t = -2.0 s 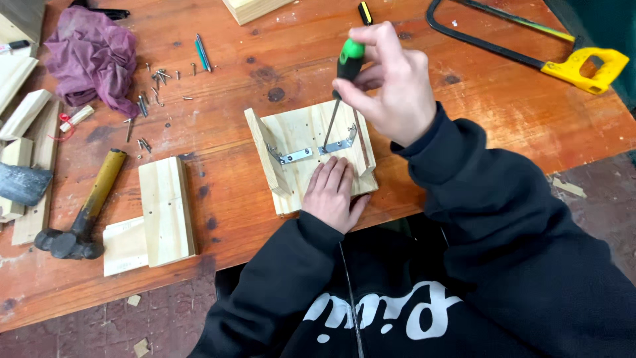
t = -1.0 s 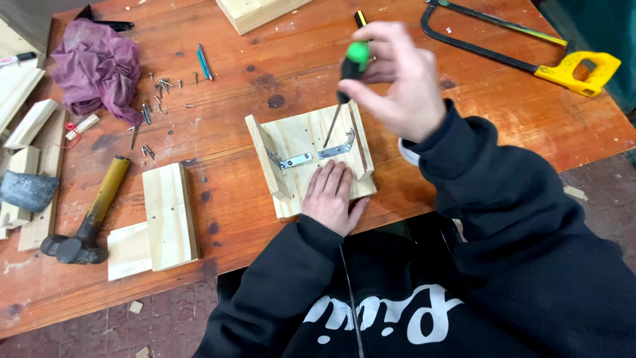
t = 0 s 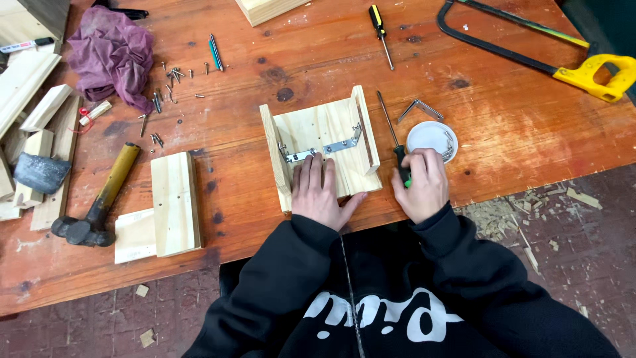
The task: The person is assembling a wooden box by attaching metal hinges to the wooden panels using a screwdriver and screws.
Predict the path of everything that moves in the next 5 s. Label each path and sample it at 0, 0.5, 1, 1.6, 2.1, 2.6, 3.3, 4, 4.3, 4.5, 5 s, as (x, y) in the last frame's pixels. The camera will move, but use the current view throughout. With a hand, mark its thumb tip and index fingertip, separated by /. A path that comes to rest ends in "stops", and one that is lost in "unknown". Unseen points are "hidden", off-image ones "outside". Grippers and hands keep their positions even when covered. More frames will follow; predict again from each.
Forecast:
partly assembled wooden box: (321, 150) (321, 150) (316, 146) (305, 105) (304, 97) stops
small wooden panel: (174, 203) (174, 203) (174, 203) (174, 203) (174, 203) (177, 202) (293, 185) (327, 191) (326, 182) (326, 176) (340, 175)
left hand: (364, 193)/(330, 161) (324, 216)/(311, 200) (299, 203)/(262, 173) (292, 159)/(267, 140) (269, 175)/(235, 154) (202, 212)/(158, 201) (309, 215)/(279, 193) (316, 199)/(313, 185) (320, 191)/(311, 177) (322, 185)/(312, 172) (337, 186)/(326, 168)
right hand: (398, 168)/(406, 171) (386, 181)/(388, 183) (367, 187)/(369, 190) (338, 170)/(350, 152) (316, 185)/(325, 163) (264, 213)/(264, 196) (299, 261)/(302, 188) (336, 247)/(340, 181) (341, 231)/(340, 184) (342, 224)/(341, 182) (431, 114)/(434, 104)

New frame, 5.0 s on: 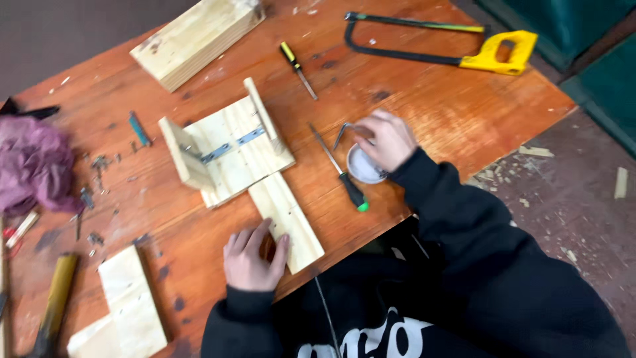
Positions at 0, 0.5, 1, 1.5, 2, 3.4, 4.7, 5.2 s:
metal L-bracket: (346, 128) (347, 128) (319, 160) (283, 220) (288, 215) stops
small silver screw: hidden hidden hidden hidden hidden (378, 171) (298, 193) (280, 211)
left hand: (284, 235)/(269, 221) (290, 241)/(275, 221) (287, 244)/(271, 224) (278, 241)/(267, 228) (270, 238)/(268, 230) (275, 243)/(272, 237) (291, 249)/(274, 227) (289, 248)/(273, 227)
right hand: (356, 137)/(356, 126) (357, 128)/(356, 129) (329, 143)/(326, 143) (288, 202)/(283, 192) (301, 210)/(288, 185) (383, 171)/(382, 166) (298, 193)/(288, 187) (285, 211)/(269, 174)

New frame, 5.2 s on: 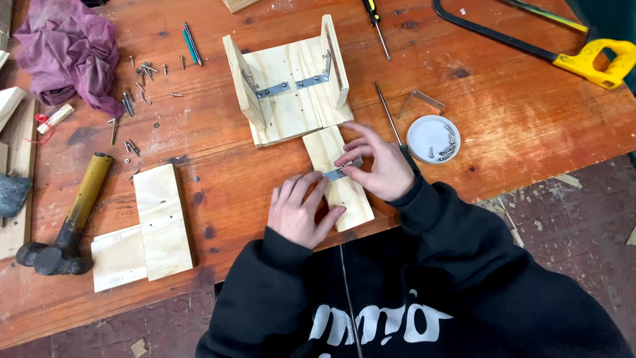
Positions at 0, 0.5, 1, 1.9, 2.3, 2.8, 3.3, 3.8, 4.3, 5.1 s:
green and black screwdriver: (400, 143) (400, 143) (400, 143) (400, 143) (400, 143) (400, 143) (400, 143) (398, 146) (424, 140) (392, 135)
left hand: (341, 207)/(328, 181) (341, 207)/(328, 181) (340, 207)/(329, 182) (339, 208)/(328, 181) (339, 208)/(329, 181) (339, 207)/(328, 182) (339, 207)/(329, 181) (348, 216)/(333, 185) (352, 222)/(335, 179) (359, 227)/(341, 174)
right hand: (346, 168)/(341, 125) (347, 170)/(340, 130) (343, 172)/(337, 136) (348, 171)/(337, 144) (349, 176)/(335, 145) (347, 177)/(336, 141) (364, 169)/(367, 135) (401, 175)/(413, 161) (437, 153)/(455, 140) (411, 119)/(411, 83)

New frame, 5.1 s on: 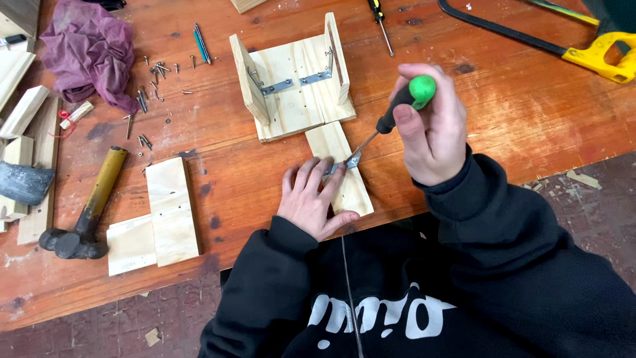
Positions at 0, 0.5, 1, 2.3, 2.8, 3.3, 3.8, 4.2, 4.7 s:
green and black screwdriver: (386, 123) (379, 118) (361, 110) (355, 103) (349, 121) (343, 106) (345, 118) (345, 124) (350, 114)
right hand: (402, 106)/(403, 72) (385, 102)/(385, 71) (343, 101)/(375, 51) (338, 105)/(360, 66) (337, 110)/(347, 90) (325, 105)/(336, 71) (344, 116)/(340, 80) (342, 122)/(335, 91) (336, 113)/(342, 80)

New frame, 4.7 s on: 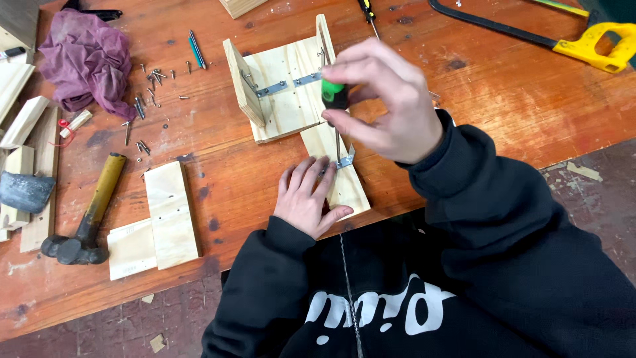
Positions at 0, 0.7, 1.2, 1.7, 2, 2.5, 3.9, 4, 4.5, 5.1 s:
green and black screwdriver: (336, 109) (340, 112) (334, 112) (330, 111) (335, 110) (405, 114) (378, 145) stops
small silver screw: hidden hidden hidden hidden hidden hidden hidden (429, 134) (325, 173) (324, 173)
left hand: (353, 210)/(333, 165) (352, 211)/(333, 165) (353, 210)/(333, 165) (353, 212)/(333, 166) (352, 211)/(332, 163) (343, 198)/(320, 164) (352, 203)/(325, 171) (349, 203)/(322, 173) stops
right hand: (323, 110)/(326, 76) (336, 107)/(329, 76) (336, 103)/(320, 64) (324, 118)/(315, 74) (321, 115)/(323, 71) (407, 127)/(437, 131) (426, 139)/(431, 138) (429, 137)/(430, 135) (333, 175)/(329, 174) (333, 176)/(328, 175)

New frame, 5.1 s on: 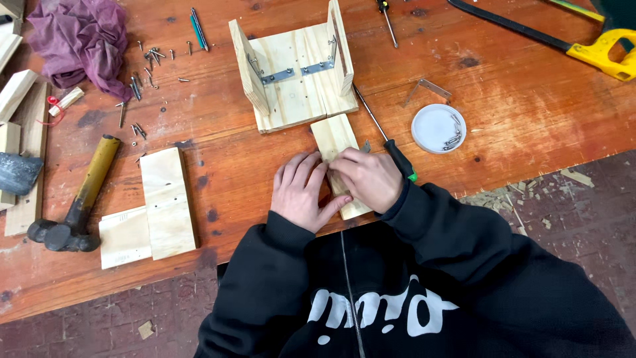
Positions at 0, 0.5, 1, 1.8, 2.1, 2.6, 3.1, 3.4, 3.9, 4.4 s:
green and black screwdriver: (387, 139) (387, 139) (387, 139) (392, 141) (436, 153) (391, 184) stops
small wooden panel: (342, 165) (346, 167) (336, 168) (307, 151) (308, 147) (296, 147) stops
metal L-bracket: (365, 148) (353, 160) (351, 168) (323, 167) (320, 168) (308, 171) (310, 175) stops
small silver screw: hidden (350, 160) (341, 166) (312, 161) hidden hidden hidden hidden hidden hidden
small silver screw: (330, 166) (333, 165) (324, 161) (302, 152) (302, 153) (294, 154) (297, 159) stops
left hand: (350, 197)/(327, 166) (346, 190)/(319, 164) (338, 176)/(316, 155) (305, 163)/(289, 148) (306, 161)/(288, 149) (292, 167)/(279, 151) (295, 168)/(283, 152) (294, 169)/(283, 159) (295, 170)/(282, 163) (299, 170)/(285, 165)
right hand: (339, 170)/(333, 169) (368, 182)/(368, 173) (351, 201)/(347, 195) (396, 160)/(401, 137) (450, 165)/(442, 143) (399, 188)/(394, 184) (399, 189)/(393, 178) (395, 198)/(402, 183) (395, 196)/(404, 184) (399, 190)/(404, 184)

